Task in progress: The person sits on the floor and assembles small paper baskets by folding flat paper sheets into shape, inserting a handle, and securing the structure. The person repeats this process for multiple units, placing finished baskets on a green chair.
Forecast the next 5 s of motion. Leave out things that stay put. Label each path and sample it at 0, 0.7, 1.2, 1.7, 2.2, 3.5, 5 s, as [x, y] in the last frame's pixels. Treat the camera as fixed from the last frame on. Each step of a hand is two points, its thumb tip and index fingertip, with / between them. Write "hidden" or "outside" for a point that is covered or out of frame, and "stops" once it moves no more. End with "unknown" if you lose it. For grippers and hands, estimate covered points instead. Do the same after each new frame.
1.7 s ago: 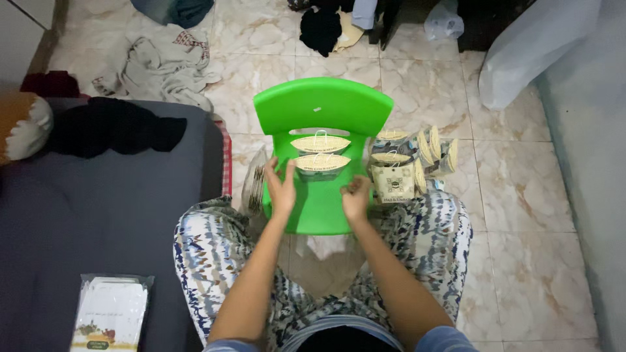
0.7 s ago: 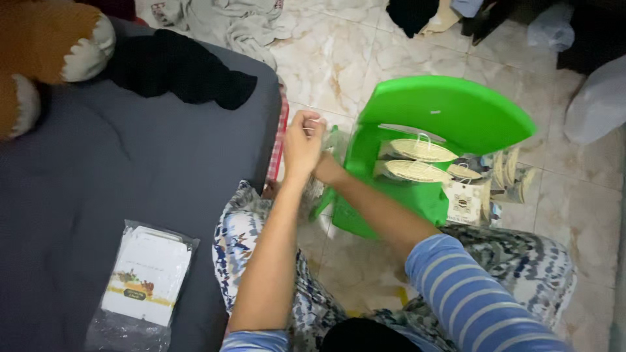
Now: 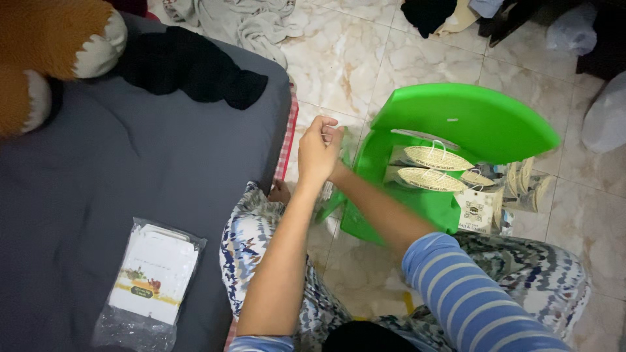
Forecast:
printed paper basket with string handle: hidden [340, 177] [393, 185] [426, 185] [397, 171] [382, 165] [363, 157]
printed paper basket with string handle: [425, 180] [425, 180] [425, 180] [425, 180] [425, 180] [421, 256] [453, 225]
left hand: [340, 129]/[333, 124] [337, 138]/[338, 131] [364, 155]/[370, 145] [398, 179]/[394, 170] [373, 172]/[369, 167] [360, 164]/[358, 159] [340, 161]/[336, 161]
right hand: [305, 158]/[307, 144] [350, 188]/[345, 183] [407, 193]/[409, 189] [465, 201]/[480, 184] [420, 206]/[424, 181] [404, 269]/[410, 218] [411, 207]/[431, 183]

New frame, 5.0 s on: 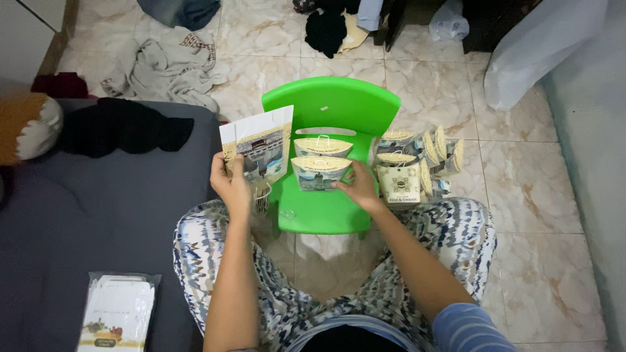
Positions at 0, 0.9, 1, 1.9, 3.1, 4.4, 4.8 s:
printed paper basket with string handle: [257, 147] [327, 178] [324, 185] [342, 204] [342, 201] [339, 196] [330, 182]
printed paper basket with string handle: [321, 173] [334, 206] [337, 213] stops
left hand: [237, 154]/[235, 155] [335, 198]/[289, 160] [349, 217]/[289, 164] [352, 249]/[326, 171] [344, 217]/[334, 191] [339, 223]/[324, 180] [341, 211]/[308, 172]
right hand: [334, 185]/[345, 160] [349, 206]/[347, 205] [345, 210]/[343, 206] [346, 254]/[355, 182] [342, 218]/[347, 197] [341, 219]/[342, 207] [340, 220]/[365, 211]

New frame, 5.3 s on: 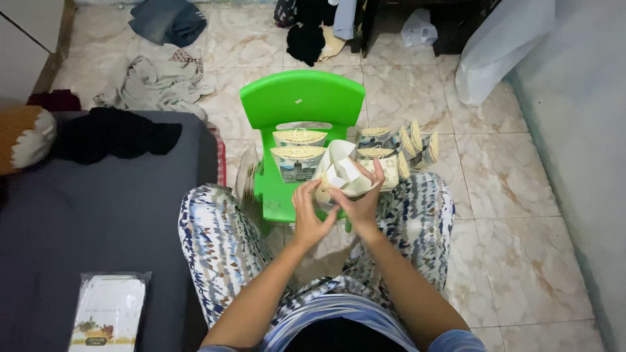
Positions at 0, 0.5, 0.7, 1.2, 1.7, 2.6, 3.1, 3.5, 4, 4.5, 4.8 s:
printed paper basket with string handle: [342, 174] [329, 192] [319, 182] [319, 183] [323, 184] [327, 175] [319, 184] [320, 184] [321, 192] [321, 193] [329, 195]
left hand: [337, 207]/[317, 179] [331, 224]/[323, 181] [328, 208]/[309, 170] [326, 202]/[301, 162] [321, 205]/[304, 162] [332, 204]/[300, 169] [321, 204]/[306, 181] [315, 194]/[308, 184] [311, 189]/[301, 179] [311, 190]/[309, 176] [330, 215]/[319, 181]
right hand: [329, 192]/[373, 161] [329, 212]/[361, 161] [326, 205]/[362, 184] [310, 213]/[326, 184] [316, 207]/[318, 188] [331, 194]/[340, 170] [331, 189]/[331, 187] [329, 194]/[331, 188] [333, 189]/[344, 174] [332, 189]/[333, 180] [345, 179]/[349, 169]

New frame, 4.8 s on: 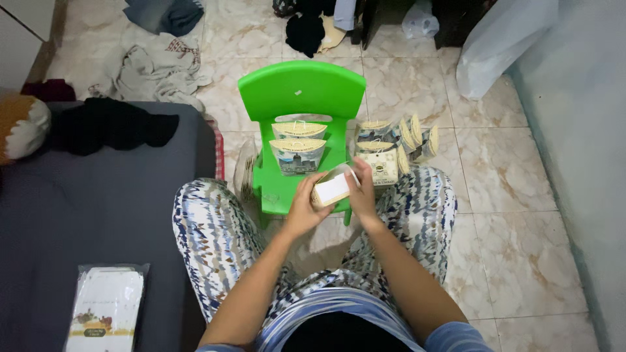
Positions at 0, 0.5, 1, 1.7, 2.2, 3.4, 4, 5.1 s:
printed paper basket with string handle: [332, 188] [321, 180] [325, 183] [322, 181] [317, 184] [317, 180] [316, 179] [322, 182]
left hand: [332, 208]/[322, 173] [328, 195]/[319, 173] [322, 200]/[293, 151] [325, 194]/[307, 179] [313, 185]/[306, 177] [319, 196]/[312, 171] [320, 198]/[315, 171] [324, 198]/[312, 170]
right hand: [348, 173]/[352, 162] [318, 196]/[337, 175] [326, 202]/[328, 180] [325, 186]/[336, 166] [324, 186]/[333, 167] [334, 180]/[339, 178] [335, 184]/[342, 178] [332, 183]/[339, 161]

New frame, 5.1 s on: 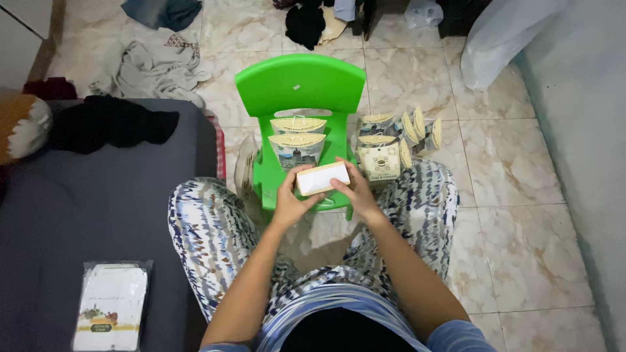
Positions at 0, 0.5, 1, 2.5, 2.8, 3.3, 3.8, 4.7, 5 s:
printed paper basket with string handle: [322, 180] [322, 184] [327, 191] [310, 169] [315, 171] [310, 172] [324, 185] [316, 173] [317, 176]
left hand: [324, 196]/[311, 168] [319, 184]/[313, 172] [324, 189]/[318, 178] [330, 189]/[279, 160] [332, 191]/[288, 166] [322, 200]/[294, 155] [308, 190]/[307, 163] [306, 179]/[298, 165] [306, 177]/[300, 167]
right hand: [331, 180]/[339, 158] [328, 184]/[332, 168] [345, 172]/[341, 164] [328, 192]/[335, 162] [328, 180]/[334, 161] [344, 176]/[342, 165] [342, 181]/[343, 157] [330, 180]/[337, 164] [329, 175]/[336, 168]

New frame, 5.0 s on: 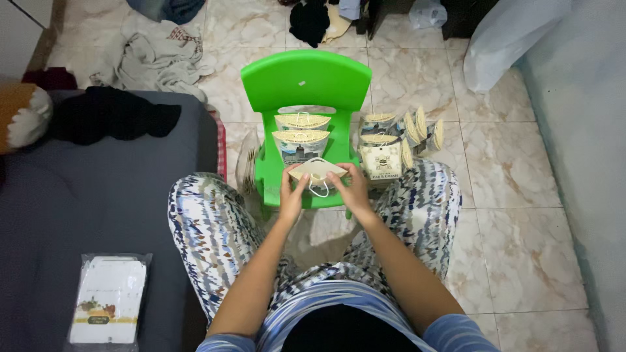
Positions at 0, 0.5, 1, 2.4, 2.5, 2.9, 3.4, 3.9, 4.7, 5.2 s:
printed paper basket with string handle: [318, 175] [320, 180] [321, 181] [321, 182] [321, 181] [323, 183] [321, 186] [325, 187] [329, 190] [327, 185]
left hand: [307, 175]/[301, 166] [307, 175]/[304, 171] [298, 174]/[300, 168] [314, 177]/[314, 169] [312, 172]/[311, 166] [314, 169]/[316, 164] [319, 176]/[318, 171] [319, 178]/[318, 175] [319, 185]/[320, 180] [317, 181]/[319, 174]
right hand: [329, 174]/[337, 167] [329, 170]/[338, 168] [334, 173]/[337, 168] [337, 192]/[329, 167] [336, 193]/[329, 171] [326, 184]/[326, 179] [324, 178]/[329, 177] [326, 178]/[336, 181] [337, 161]/[335, 158] [335, 181]/[340, 162]

